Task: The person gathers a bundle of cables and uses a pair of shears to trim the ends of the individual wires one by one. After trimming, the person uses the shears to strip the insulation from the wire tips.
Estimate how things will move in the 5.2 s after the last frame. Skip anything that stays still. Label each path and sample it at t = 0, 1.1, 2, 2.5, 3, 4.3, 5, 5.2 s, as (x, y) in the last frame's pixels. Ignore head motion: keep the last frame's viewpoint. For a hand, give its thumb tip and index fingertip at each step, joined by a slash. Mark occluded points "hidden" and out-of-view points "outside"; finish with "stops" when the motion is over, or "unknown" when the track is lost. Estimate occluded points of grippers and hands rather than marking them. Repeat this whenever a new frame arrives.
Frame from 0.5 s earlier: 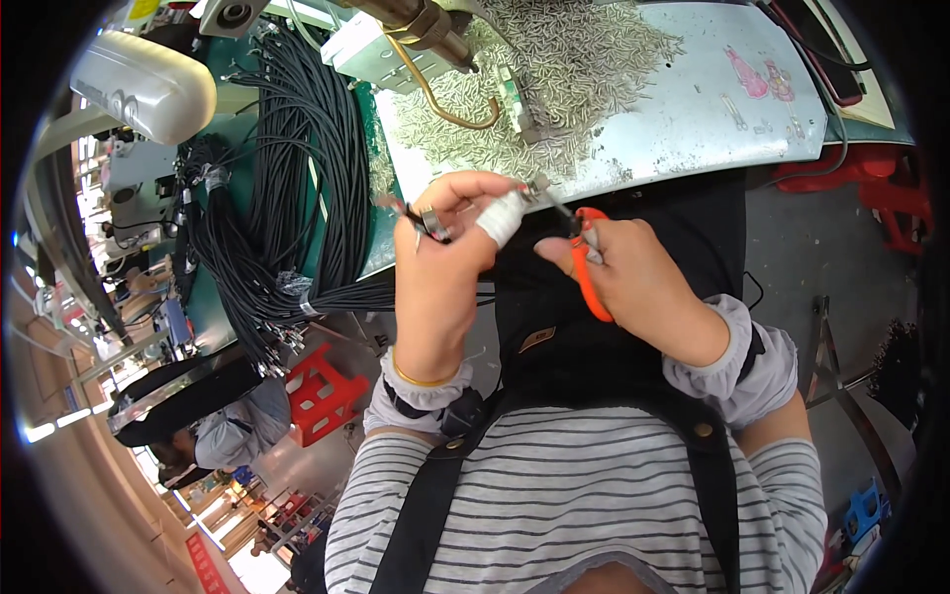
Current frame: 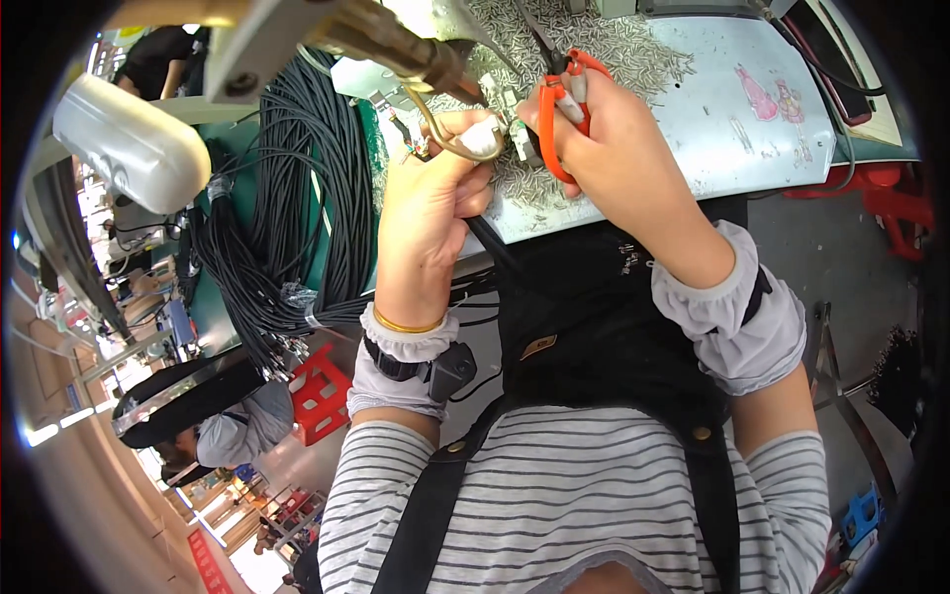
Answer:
orange-handled shears: (560, 86) (595, 254) (642, 271) (617, 288) (637, 268) (558, 89) (586, 214) (615, 188)
black cable with stripped wire ends: (451, 166) (506, 248) (496, 264) (494, 280) (483, 278) (447, 177) (496, 231) (502, 240)
left hand: (483, 127)/(482, 118) (528, 231)/(536, 201) (534, 254)/(527, 226) (543, 264)/(522, 229) (530, 259)/(519, 231) (471, 136)/(472, 128) (523, 213)/(525, 195) (528, 230)/(532, 211)
right hand: (531, 113)/(543, 119) (584, 214)/(581, 197) (566, 245)/(566, 222) (575, 238)/(571, 231) (568, 245)/(579, 236) (529, 109)/(540, 110) (541, 195)/(554, 173) (561, 209)/(555, 184)

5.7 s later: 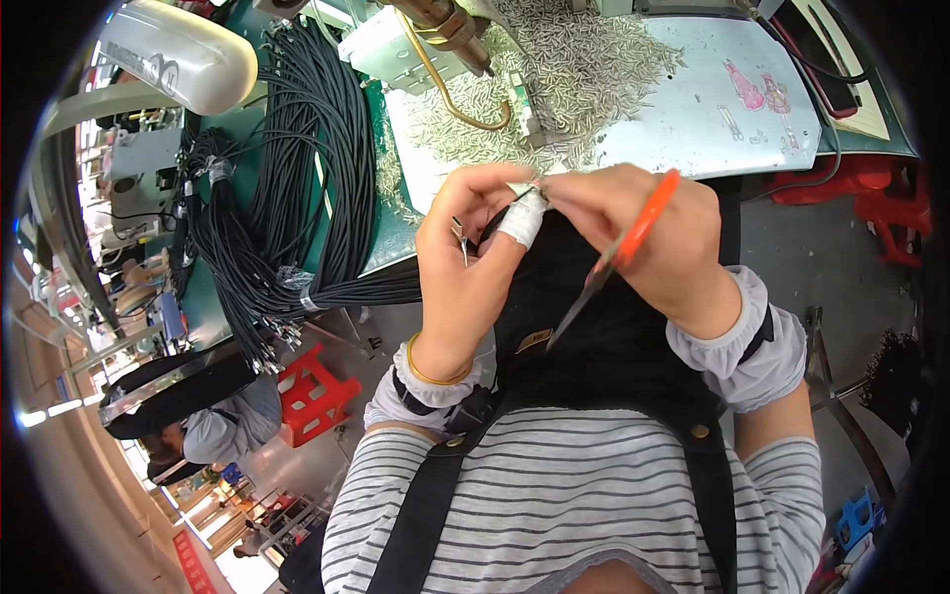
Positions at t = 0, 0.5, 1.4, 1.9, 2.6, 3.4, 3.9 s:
orange-handled shears: (617, 249) (603, 215) (589, 230) (566, 75) (582, 85) (587, 214) (600, 283)
black cable with stripped wire ends: (494, 223) (507, 221) (474, 212) (452, 151) (452, 164) (534, 247) (517, 247)
left hand: (532, 209)/(522, 187) (536, 210)/(527, 186) (515, 188)/(509, 162) (486, 113)/(484, 106) (486, 126)/(490, 112) (558, 229)/(556, 204) (528, 233)/(537, 213)
right hand: (571, 199)/(561, 177) (564, 187)/(571, 186) (568, 243)/(591, 247) (535, 96)/(538, 102) (542, 105)/(545, 108) (560, 217)/(568, 212) (572, 211)/(565, 189)

